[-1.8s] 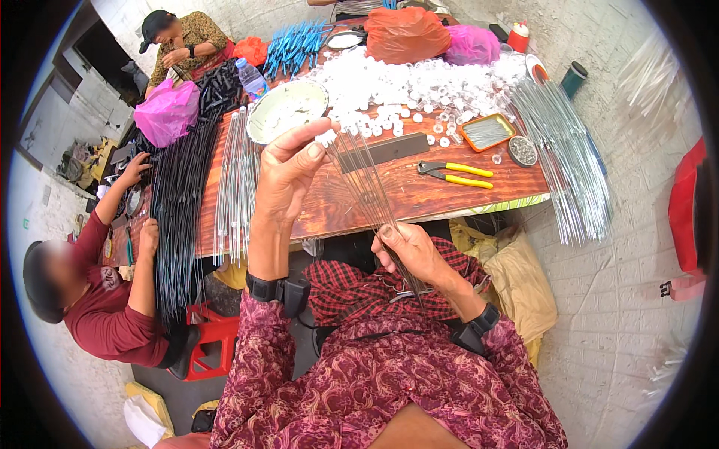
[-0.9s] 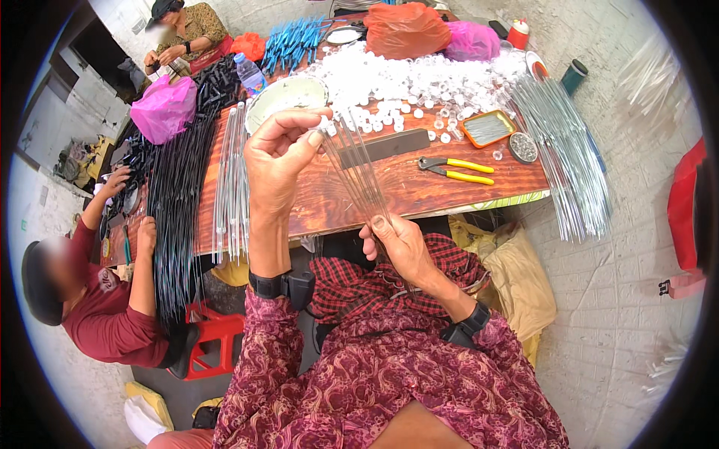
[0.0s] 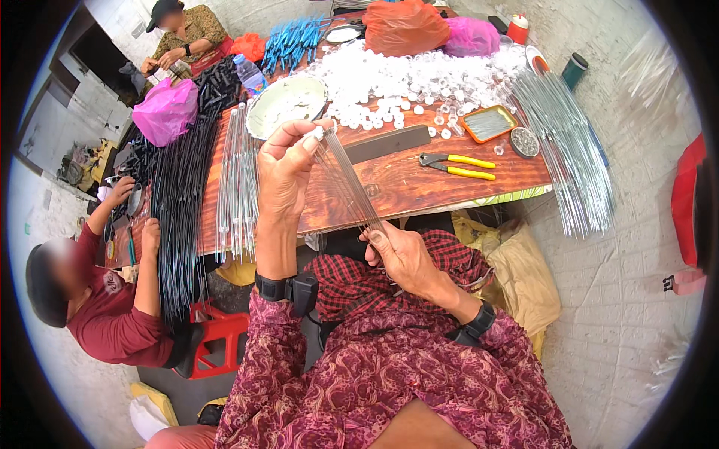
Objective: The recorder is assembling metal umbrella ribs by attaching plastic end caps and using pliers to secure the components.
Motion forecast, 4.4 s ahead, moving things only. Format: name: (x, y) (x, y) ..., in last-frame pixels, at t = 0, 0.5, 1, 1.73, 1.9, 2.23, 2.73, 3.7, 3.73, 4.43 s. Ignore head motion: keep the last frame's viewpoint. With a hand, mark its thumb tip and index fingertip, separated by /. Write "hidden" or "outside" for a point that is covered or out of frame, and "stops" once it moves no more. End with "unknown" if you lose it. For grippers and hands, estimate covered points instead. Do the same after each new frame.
bundle of metal umbrella ribs with white plastic cap: (362, 207) (360, 208) (337, 205) (320, 221) (316, 217) (313, 222) (317, 213) (319, 212) (319, 212) (318, 219)
left hand: (312, 142)/(311, 128) (311, 140)/(311, 127) (252, 120)/(267, 92) (278, 177)/(277, 159) (277, 178)/(276, 158) (275, 187)/(278, 164) (279, 178)/(282, 155) (277, 173)/(282, 150) (276, 173)/(281, 150) (272, 181)/(277, 162)
right hand: (374, 232)/(367, 237) (368, 239)/(369, 236) (356, 225)/(349, 247) (330, 241)/(325, 238) (323, 231)/(321, 227) (323, 223)/(319, 237) (325, 217)/(320, 239) (328, 211)/(318, 225) (328, 211)/(317, 225) (328, 213)/(312, 229)

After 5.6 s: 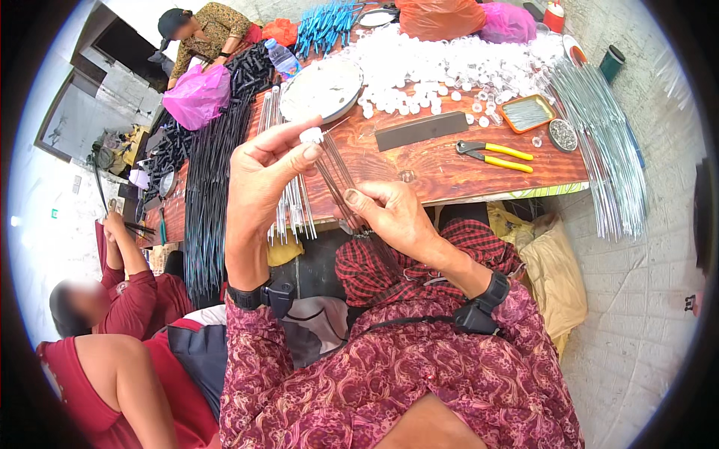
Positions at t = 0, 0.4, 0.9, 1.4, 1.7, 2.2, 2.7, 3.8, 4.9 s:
right hand: (349, 194)/(348, 213) (349, 197)/(359, 201) (349, 197)/(357, 204) (346, 195)/(354, 211) (345, 198)/(355, 213) (349, 197)/(357, 203) (353, 193)/(358, 197) (354, 204)/(365, 203) (368, 233)/(377, 222)

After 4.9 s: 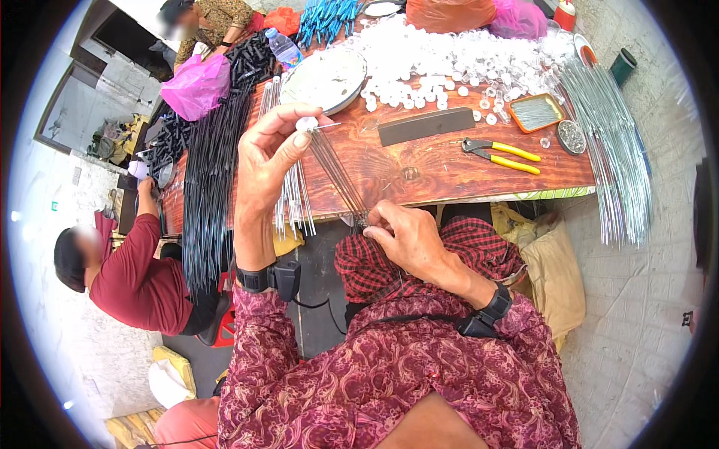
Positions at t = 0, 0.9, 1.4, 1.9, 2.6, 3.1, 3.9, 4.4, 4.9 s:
bundle of metal umbrella ribs with white plastic cap: (345, 189) (352, 201) (344, 199) (343, 198) (338, 201) (339, 196) (339, 196) (339, 199) (338, 206)
left hand: (311, 137)/(315, 110) (332, 163)/(330, 125) (321, 155)/(319, 126) (315, 152)/(307, 120) (311, 155)/(307, 124) (310, 148)/(306, 113) (311, 147)/(310, 120) (309, 151)/(311, 119) (308, 151)/(310, 125)
right hand: (369, 232)/(379, 221) (374, 231)/(376, 221) (367, 233)/(375, 224) (362, 237)/(373, 222) (362, 235)/(371, 223) (366, 234)/(375, 226) (361, 235)/(368, 221) (360, 237)/(366, 225) (365, 240)/(373, 235)

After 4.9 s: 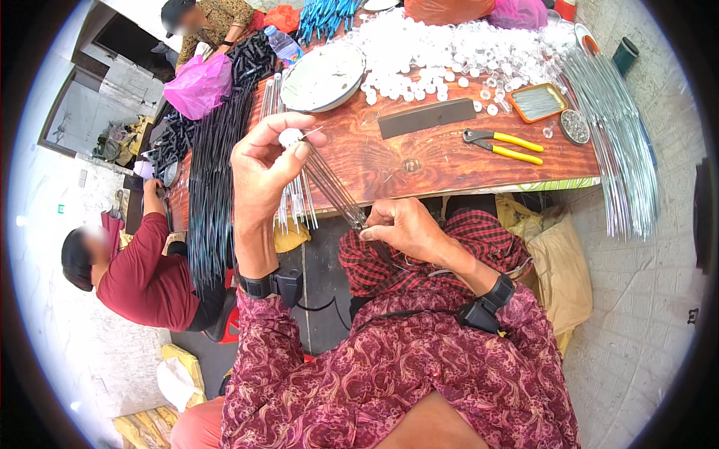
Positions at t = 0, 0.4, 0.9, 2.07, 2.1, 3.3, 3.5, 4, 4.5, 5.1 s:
bundle of metal umbrella ribs with white plastic cap: (339, 199) (341, 200) (334, 195) (328, 184) (329, 186) (330, 188) (329, 188) (329, 193) (334, 194) (346, 191)
left hand: (307, 145)/(308, 120) (314, 148)/(319, 121) (307, 139)/(322, 94) (275, 125)/(282, 92) (276, 125)/(284, 92) (296, 140)/(300, 108) (293, 143)/(297, 112) (297, 146)/(291, 122) (321, 146)/(306, 120) (339, 139)/(325, 112)
right hand: (367, 232)/(375, 228) (367, 232)/(370, 231) (355, 237)/(367, 232) (359, 220)/(366, 211) (360, 220)/(367, 211) (363, 217)/(366, 214) (363, 221)/(366, 217) (363, 221)/(367, 218) (375, 205)/(370, 194) (357, 134)/(354, 123)

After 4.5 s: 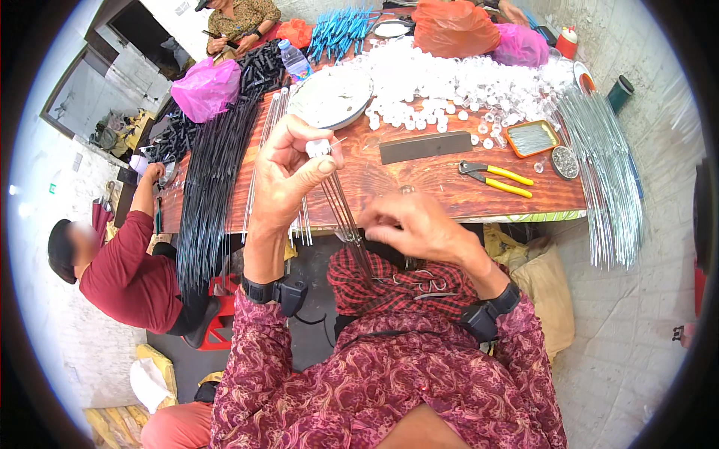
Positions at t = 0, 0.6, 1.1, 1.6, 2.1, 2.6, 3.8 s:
bundle of metal umbrella ribs with white plastic cap: (342, 211) (354, 209) (357, 208) (359, 208) (353, 215) (339, 208) (337, 210)
left hand: (334, 165)/(321, 139) (352, 160)/(340, 134) (358, 156)/(349, 131) (357, 145)/(350, 121) (346, 159)/(344, 133) (327, 156)/(322, 130) (320, 161)/(316, 134)
right hand: (373, 226)/(369, 215) (370, 158)/(368, 147) (366, 158)/(373, 159) (367, 148)/(378, 143) (367, 174)/(369, 183) (348, 227)/(360, 217) (355, 251)/(362, 244)

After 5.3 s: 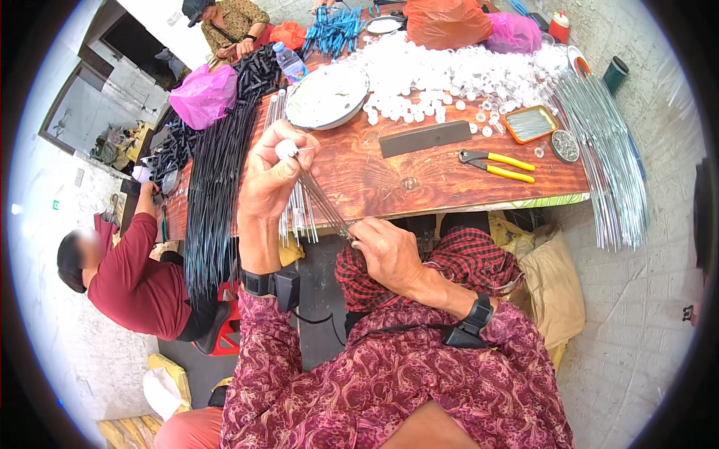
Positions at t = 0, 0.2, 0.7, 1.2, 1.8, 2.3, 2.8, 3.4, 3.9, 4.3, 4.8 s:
left hand: (292, 163)/(299, 143) (295, 159)/(301, 141) (312, 158)/(314, 138) (308, 157)/(311, 142) (305, 159)/(318, 140) (309, 162)/(319, 140) (310, 156)/(316, 138) (310, 164)/(316, 148) (312, 166)/(317, 149) (315, 167)/(320, 151) (321, 168)/(322, 145)
right hand: (358, 244)/(356, 236) (358, 244)/(358, 234) (363, 242)/(364, 235) (357, 245)/(363, 235) (352, 199)/(357, 190) (336, 188)/(345, 185) (358, 222)/(352, 212) (363, 234)/(366, 224) (364, 237)/(368, 229) (363, 239)/(369, 234) (367, 240)/(373, 235)

